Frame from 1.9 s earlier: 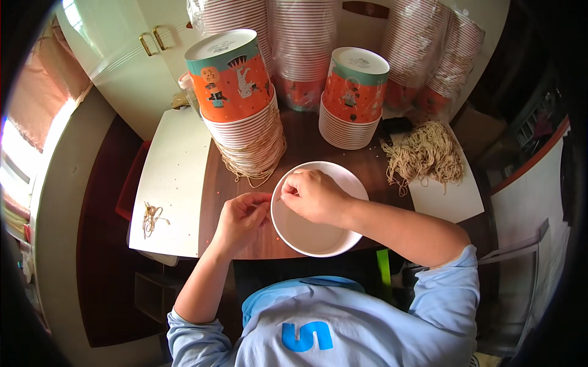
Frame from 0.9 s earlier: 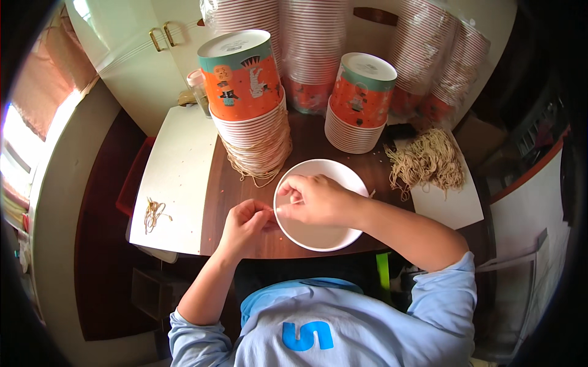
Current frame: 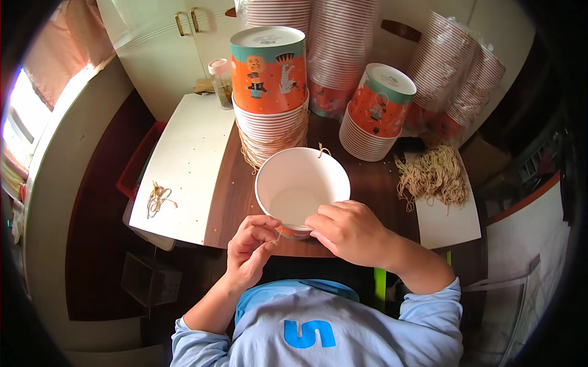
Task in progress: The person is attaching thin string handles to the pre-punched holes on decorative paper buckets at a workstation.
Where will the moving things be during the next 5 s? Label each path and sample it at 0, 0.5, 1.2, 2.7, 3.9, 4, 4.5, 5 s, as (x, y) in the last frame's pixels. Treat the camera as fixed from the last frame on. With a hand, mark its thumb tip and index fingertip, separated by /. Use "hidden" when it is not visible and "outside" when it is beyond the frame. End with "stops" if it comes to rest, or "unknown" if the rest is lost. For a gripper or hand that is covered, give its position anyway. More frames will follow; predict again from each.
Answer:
orange and teal paper bucket: (302, 192) (294, 192) (296, 194) (297, 198) (263, 195) (260, 195) stops
thin beige string: (279, 235) (285, 221) (280, 232) (284, 230) (268, 209) stops
left hand: (273, 244)/(276, 245) (279, 238)/(279, 231) (276, 244)/(274, 241) (273, 252)/(271, 247) (270, 247)/(267, 243) (270, 248)/(266, 244) (266, 250)/(267, 243) (268, 252)/(269, 248)
right hand: (317, 235)/(315, 226) (305, 244)/(300, 236) (298, 238)/(295, 232) (297, 251)/(300, 248) (278, 242)/(272, 238) (280, 238)/(271, 235) stops

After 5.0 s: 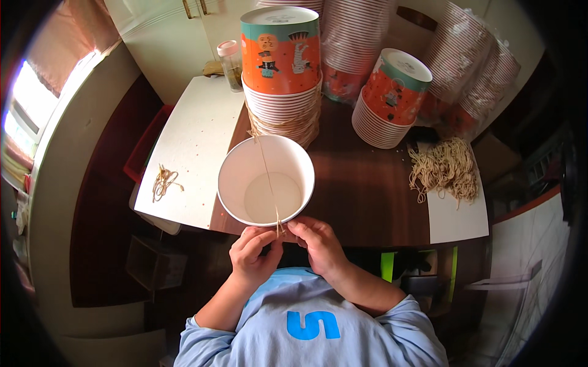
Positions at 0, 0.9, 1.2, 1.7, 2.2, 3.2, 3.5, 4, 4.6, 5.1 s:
orange and teal paper bucket: (266, 182) (266, 183) (267, 182) (270, 189) (290, 196) (236, 2) (272, 19) (282, 47) stops
orange and teal paper bucket: (396, 87) (396, 87) (396, 87) (396, 87) (396, 87) (396, 87) (396, 87) (401, 81) (404, 76) (393, 108)
thin beige string: (272, 193) (272, 195) (262, 206) (261, 209) (251, 227) (274, 86) (283, 73) hidden hidden hidden
left hand: (275, 238)/(276, 234) (278, 239)/(280, 238) (277, 247)/(273, 242) (280, 260)/(274, 259) (252, 245)/(252, 250) (215, 49)/(176, 17) (275, 41)/(230, 18) (276, 143)/(254, 117) (282, 163)/(277, 147) (285, 161)/(279, 146)
right hand: (292, 222)/(282, 222) (292, 224)/(296, 222) (291, 240)/(290, 229) (287, 234)/(287, 228) (311, 166)/(322, 145) (300, 33)/outside (300, 37)/(312, 11) (370, 83)/(381, 68) (416, 65)/(424, 57) (457, 125)/(452, 119)

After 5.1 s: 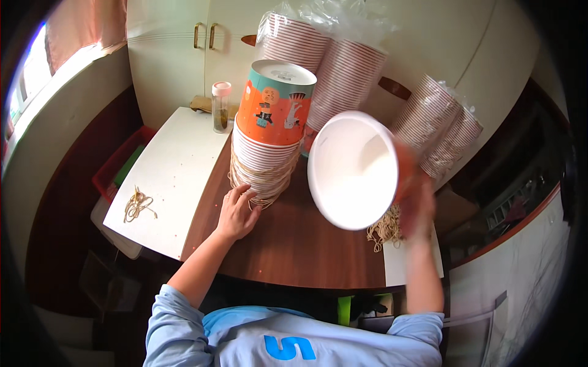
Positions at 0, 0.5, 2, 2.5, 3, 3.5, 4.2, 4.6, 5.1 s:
orange and teal paper bucket: (361, 171) (304, 219) (315, 218) stops
thin beige string: hidden hidden (351, 253) (346, 266) (303, 276) (333, 265) stops
left hand: (257, 207)/(254, 193) (270, 216)/(269, 194) (328, 277)/(327, 272) (319, 290)/(320, 292) (292, 298)/(294, 302) (282, 278)/(288, 287) (285, 287)/(287, 288) (287, 288)/(286, 290) (285, 289)/(282, 289)
right hand: (414, 186)/(411, 181) (328, 242)/(319, 245) (332, 269)/(332, 269) (373, 237)/(372, 234) (319, 297)/(316, 269) (297, 284)/(294, 279) (296, 287)/(296, 281) stops

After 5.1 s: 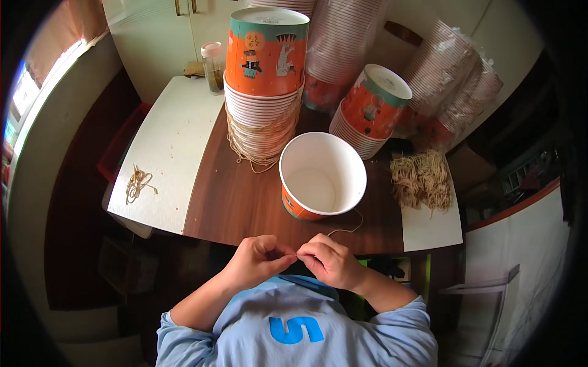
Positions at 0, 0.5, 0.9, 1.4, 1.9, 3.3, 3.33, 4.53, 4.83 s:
orange and teal paper bucket: (322, 176) (322, 176) (322, 176) (314, 178) (314, 178) (317, 179) (316, 179) (284, 172) (289, 175)
thin beige string: (340, 230) (359, 225) (301, 201) (347, 219) (347, 219) (352, 220) (353, 219) (283, 220) (283, 225)
left hand: (293, 259)/(290, 258) (296, 254)/(300, 248) (286, 203)/(293, 197) (269, 152)/(272, 147) (272, 151)/(277, 146) (271, 167)/(273, 167) (269, 171)/(270, 173) (279, 238)/(279, 235) (280, 237)/(281, 218)
right hand: (301, 257)/(302, 251) (311, 251)/(310, 243) (308, 200)/(310, 195) (297, 154)/(298, 158) (294, 151)/(295, 157) (291, 153)/(294, 153) (294, 154)/(295, 151) (283, 233)/(288, 228) (286, 234)/(289, 231)

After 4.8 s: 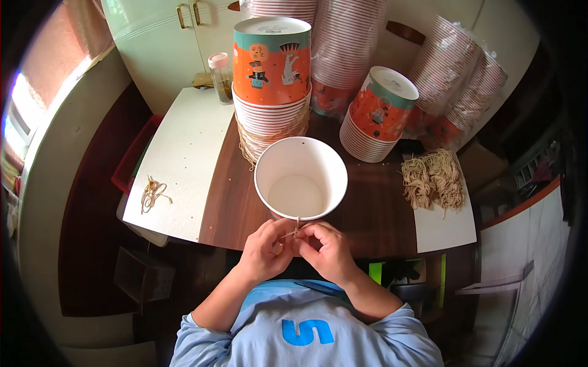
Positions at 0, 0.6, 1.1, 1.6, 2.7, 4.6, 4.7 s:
orange and teal paper bucket: (300, 181) (304, 182) (296, 181) (284, 185) (279, 185) (285, 182) (285, 182)
left hand: (293, 242)/(294, 224) (301, 240)/(304, 228) (295, 234)/(296, 233) (292, 237)/(293, 236) (288, 237)/(288, 228) stops
right hand: (299, 239)/(302, 236) (303, 245)/(308, 241) (309, 231)/(309, 226) (300, 233)/(293, 230) (304, 229)/(297, 226) stops

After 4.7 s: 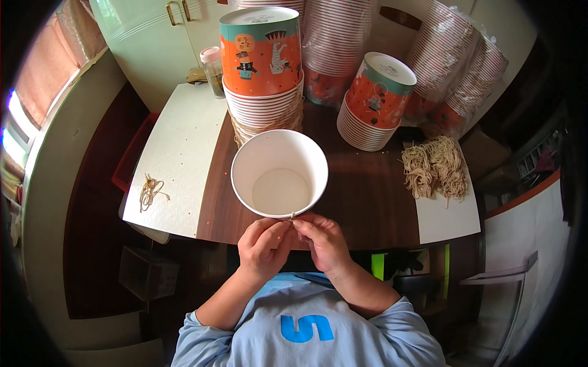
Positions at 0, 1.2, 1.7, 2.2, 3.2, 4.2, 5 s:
thin beige string: (291, 219) (289, 221) (289, 222) (289, 221) (288, 220) (289, 220) (289, 234)
left hand: (286, 231)/(286, 223) (282, 229)/(283, 225) (281, 229)/(282, 226) (278, 228)/(281, 224) (283, 229)/(285, 224) (279, 227)/(283, 225) (283, 253)/(289, 251)
right hand: (299, 221)/(292, 219) (299, 219)/(291, 215) (296, 220)/(290, 217) (298, 220)/(294, 216) (295, 223)/(293, 223) (294, 222)/(294, 220) (299, 235)/(301, 222)

